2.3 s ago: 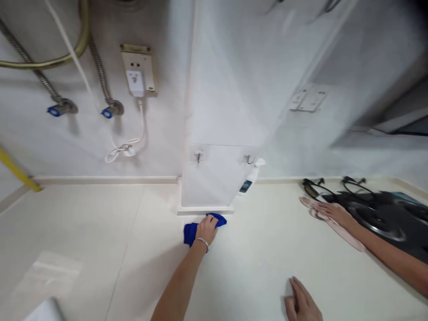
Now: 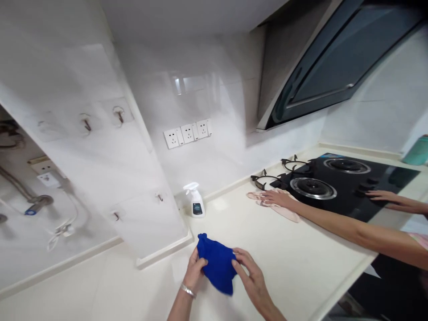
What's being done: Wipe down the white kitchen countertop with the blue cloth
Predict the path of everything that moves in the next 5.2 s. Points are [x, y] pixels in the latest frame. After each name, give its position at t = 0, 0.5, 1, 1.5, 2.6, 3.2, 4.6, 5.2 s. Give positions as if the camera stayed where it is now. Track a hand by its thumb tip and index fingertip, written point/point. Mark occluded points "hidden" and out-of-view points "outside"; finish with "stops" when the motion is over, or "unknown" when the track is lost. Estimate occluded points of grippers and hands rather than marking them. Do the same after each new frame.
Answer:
blue cloth: [218, 263] [218, 272] [234, 280] [229, 258] [205, 225] [203, 233] [203, 234] [207, 244]
left hand: [210, 262]/[208, 243] [204, 273]/[204, 251] [187, 271]/[189, 263] [185, 276]/[180, 264] stops
right hand: [235, 264]/[232, 263] [236, 269]/[232, 263] [250, 250]/[251, 241] [222, 264]/[216, 246] [201, 227]/[196, 219] [196, 235]/[193, 224] [195, 235]/[192, 225] [201, 242]/[197, 231]

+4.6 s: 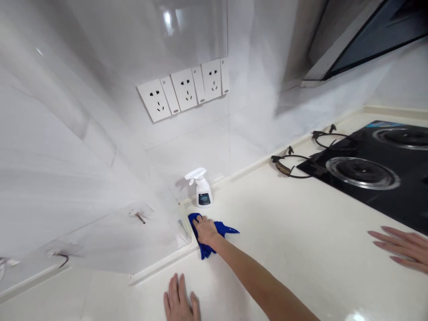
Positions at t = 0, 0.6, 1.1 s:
blue cloth: [209, 235] [216, 250] [203, 224]
right hand: [199, 236]/[195, 223] [207, 248]/[202, 232] [193, 222]/[191, 213]

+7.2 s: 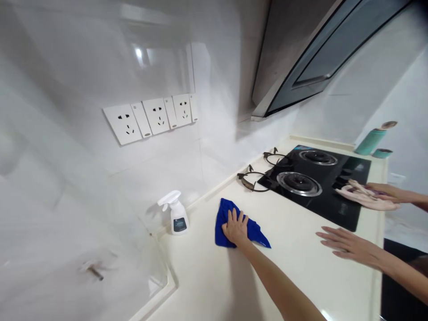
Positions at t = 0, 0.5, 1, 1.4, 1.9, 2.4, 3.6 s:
blue cloth: [236, 227] [217, 232] outside outside outside outside outside
right hand: [226, 225]/[230, 211] [207, 235]/[205, 220] outside/[202, 308] outside outside outside outside

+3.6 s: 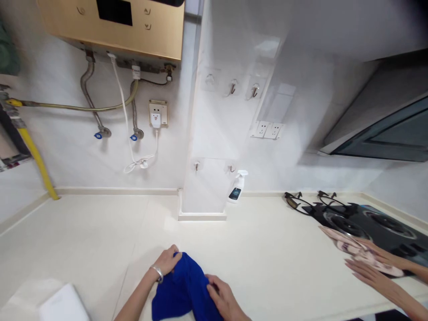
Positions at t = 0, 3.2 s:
blue cloth: [184, 292] [161, 229]
left hand: [180, 251]/[179, 254] [175, 229]/[174, 219]
right hand: [209, 283]/[206, 284] [237, 285]/[230, 270]

